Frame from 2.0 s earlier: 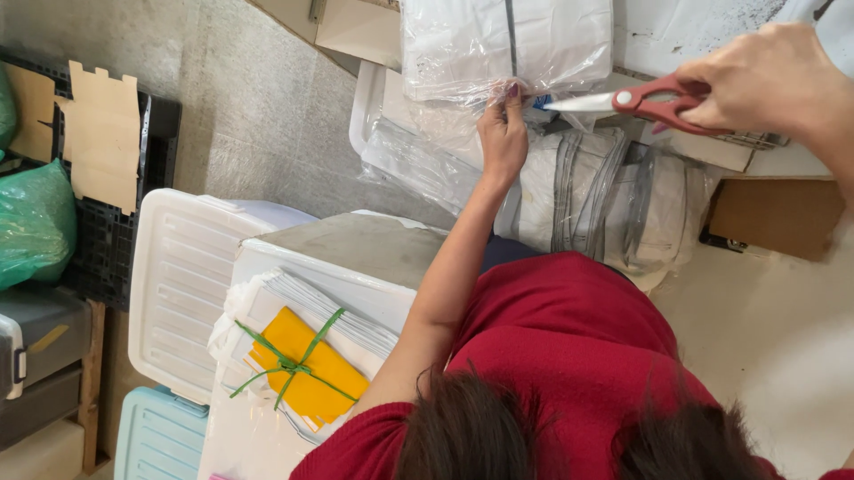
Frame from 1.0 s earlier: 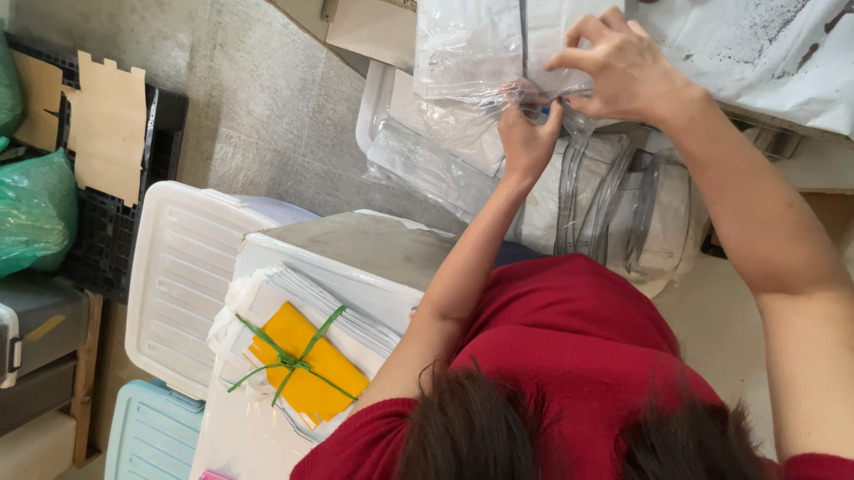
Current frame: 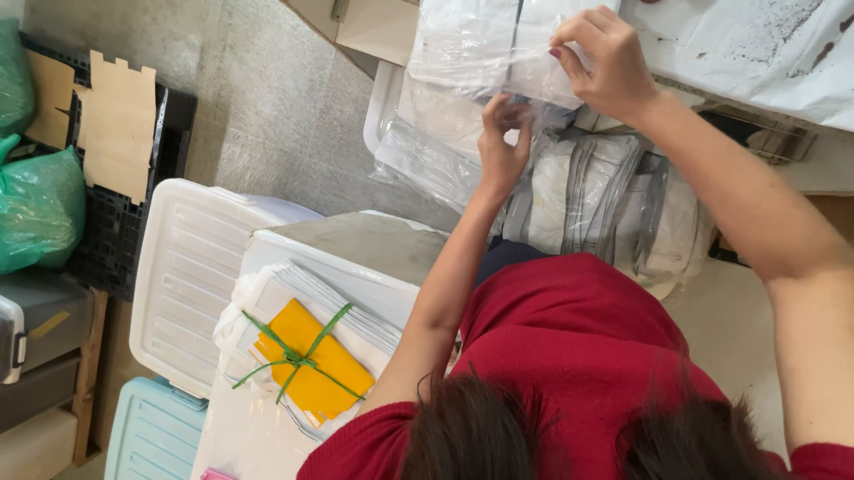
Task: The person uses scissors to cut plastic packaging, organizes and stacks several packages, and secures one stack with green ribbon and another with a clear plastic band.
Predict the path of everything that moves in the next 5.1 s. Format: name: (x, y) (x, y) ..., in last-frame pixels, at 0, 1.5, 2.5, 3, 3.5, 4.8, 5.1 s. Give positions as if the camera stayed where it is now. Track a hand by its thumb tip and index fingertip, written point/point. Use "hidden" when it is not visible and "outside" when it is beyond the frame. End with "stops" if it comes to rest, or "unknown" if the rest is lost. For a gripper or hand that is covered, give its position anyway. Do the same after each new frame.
clear plastic package of white mailers: (500, 53) (521, 69) (528, 42) (525, 37) (524, 34) (520, 46) (516, 53)
left hand: (531, 120)/(512, 95) (535, 126)/(535, 130) (575, 68)/(575, 79) (576, 67)/(571, 82) (575, 70)/(571, 85) (553, 135)/(560, 113) (571, 133)/(575, 134)
right hand: (553, 42)/(557, 51) (572, 117)/(575, 122) (601, 109)/(600, 107) (576, 90)/(583, 87) (580, 87)/(586, 95) (575, 125)/(574, 131) (577, 127)/(582, 137)

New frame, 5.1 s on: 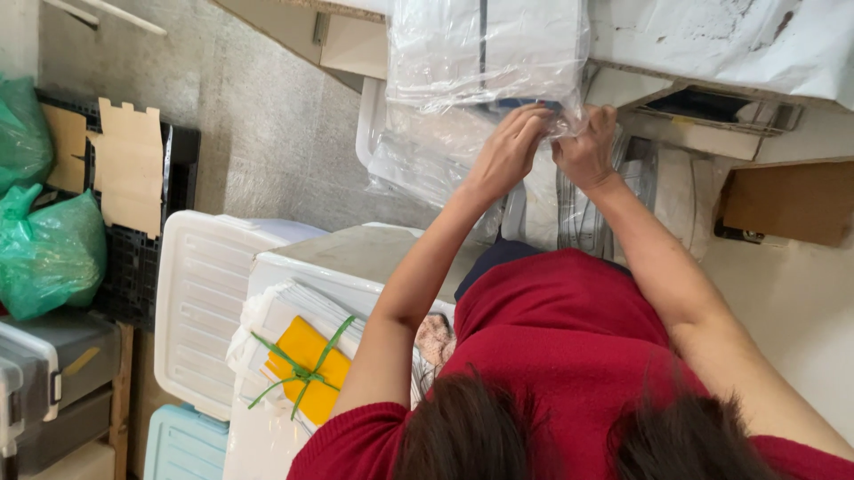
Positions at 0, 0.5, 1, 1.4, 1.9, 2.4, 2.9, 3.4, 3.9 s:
clear plastic package of white mailers: (486, 56) (483, 9) (471, 3) (494, 21) stops
left hand: (544, 128)/(549, 128) (518, 68)/(519, 59) (512, 17)/(506, 21) (591, 124)/(588, 103) (760, 149)/(752, 151) (786, 126)/(777, 127) (773, 115)/(774, 109) (745, 116)/(735, 104) (742, 105)/(769, 103)
right hand: (553, 121)/(559, 130) (553, 102)/(554, 107) (567, 145)/(554, 147) (715, 136)/(720, 135) (814, 109)/(834, 106) (823, 60)/(848, 59) (798, 103)/(820, 88) outside (817, 158)/(817, 148)

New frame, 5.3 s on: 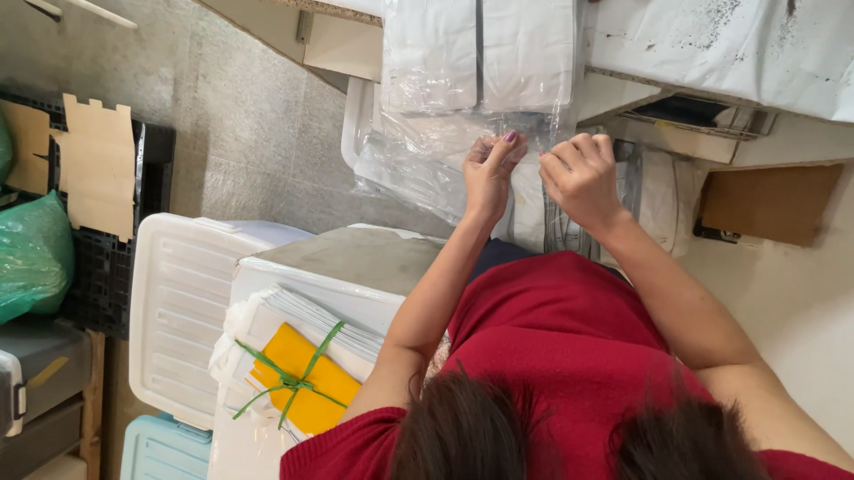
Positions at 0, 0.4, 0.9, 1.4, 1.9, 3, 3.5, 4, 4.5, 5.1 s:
clear plastic package of white mailers: (478, 69) (478, 71) (478, 62) (460, 22) stops
left hand: (511, 135)/(509, 144) (511, 135)/(501, 141) (483, 105)/(477, 84) (482, 56)/(475, 30) (488, 73)/(486, 57) (490, 75)/(492, 55) (492, 80)/(489, 54) (492, 82)/(491, 58) stops
right hand: (545, 151)/(549, 167) (544, 152)/(548, 169) (522, 105)/(534, 76) (531, 57)/(521, 5) (507, 53)/(497, 33) (500, 51)/(503, 56) (498, 53)/(497, 41) (501, 57)/(505, 64) (498, 62)/(497, 61) (508, 42)/(506, 48)

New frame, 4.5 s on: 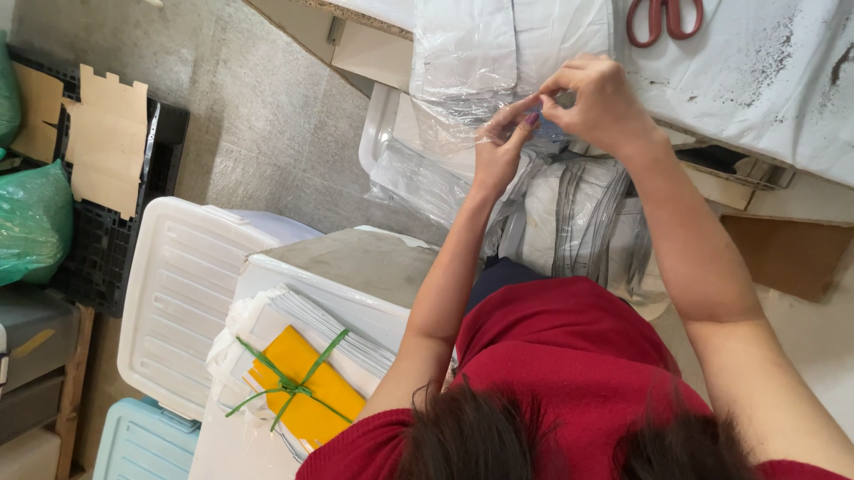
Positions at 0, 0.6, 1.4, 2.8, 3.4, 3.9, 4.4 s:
clear plastic package of white mailers: (510, 53) (512, 55) (514, 40) (529, 10) outside outside (450, 119)
stack of white and gray mailer bags: hidden hidden (568, 27) outside outside (556, 65) (536, 151)
left hand: (536, 116)/(537, 96) (534, 118)/(536, 97) (524, 116)/(519, 90) (524, 68)/(490, 62) (502, 49)/(506, 52) (516, 81)/(510, 72) (527, 134)/(536, 130)
right hand: (544, 97)/(543, 96) (556, 79)/(554, 84) (529, 93)/(535, 43) (575, 24)/outside (569, 2)/(605, 12) (558, 159)/(587, 144) (546, 232)/(561, 176)

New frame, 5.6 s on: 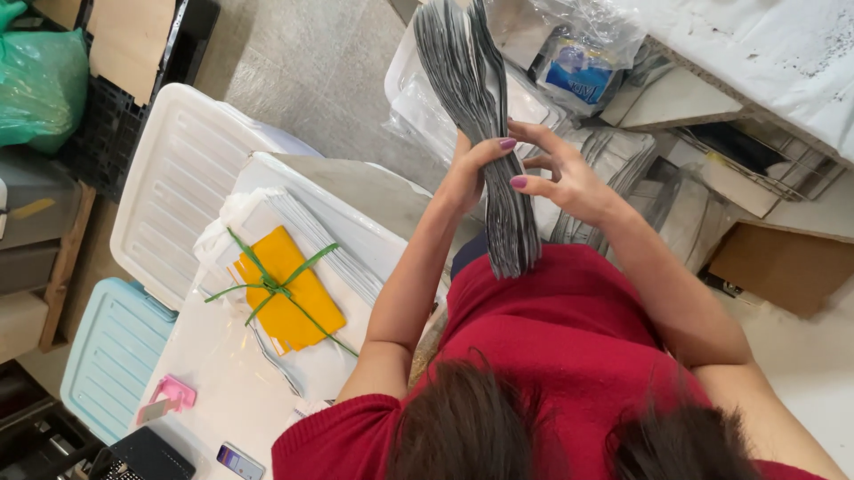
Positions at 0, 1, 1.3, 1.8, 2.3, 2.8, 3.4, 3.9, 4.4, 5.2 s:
stack of white and gray mailer bags: (486, 133) (539, 114) (541, 126) (540, 125) (552, 126) (551, 124) (557, 124) (553, 127) (552, 129) (562, 123)
left hand: (510, 144)/(501, 121) (553, 158)/(546, 96) (535, 171)/(547, 145) (525, 166)/(506, 171) (549, 172)/(547, 149) (552, 167)/(555, 135) (555, 162)/(566, 123) (555, 154)/(563, 116) (552, 154)/(561, 120) (559, 148)/(547, 91)
right hand: (512, 181)/(512, 114) (590, 100)/(589, 72) (604, 96)/(610, 75) (625, 88)/(616, 76) (634, 98)/(613, 95) (595, 99)/(610, 71) (572, 111)/(599, 81) (565, 113)/(587, 83) (585, 110)/(588, 85) (582, 110)/(594, 85)

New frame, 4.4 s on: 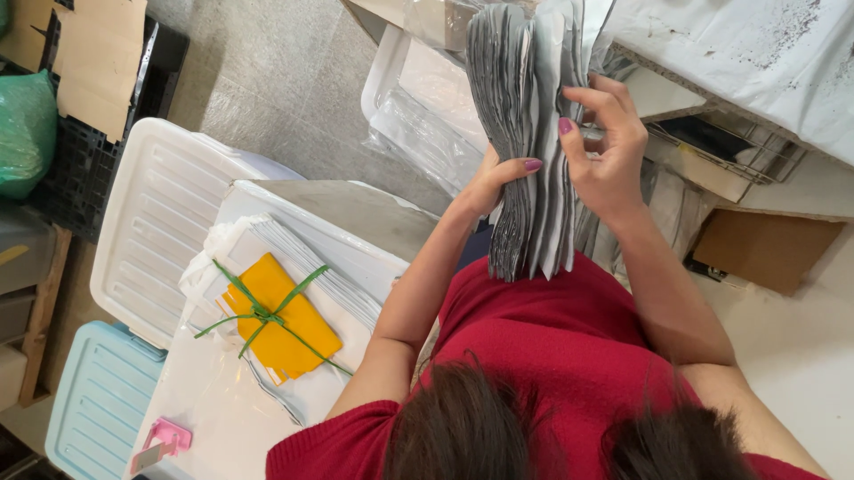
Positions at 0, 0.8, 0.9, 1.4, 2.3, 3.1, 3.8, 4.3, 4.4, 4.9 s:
left hand: (536, 162)/(541, 129) (543, 157)/(525, 103) (544, 158)/(527, 107) (547, 155)/(520, 99) (544, 154)/(527, 102) (548, 156)/(520, 107) (547, 154)/(527, 103) (551, 157)/(521, 109) (550, 158)/(520, 106) (538, 149)/(539, 113)
right hand: (565, 119)/(565, 96) (562, 120)/(571, 95) (546, 126)/(572, 95) (567, 117)/(562, 110) (566, 110)/(570, 100) (546, 126)/(575, 109) (585, 116)/(570, 115) (548, 134)/(576, 115) (549, 134)/(576, 114) (580, 126)/(563, 126)

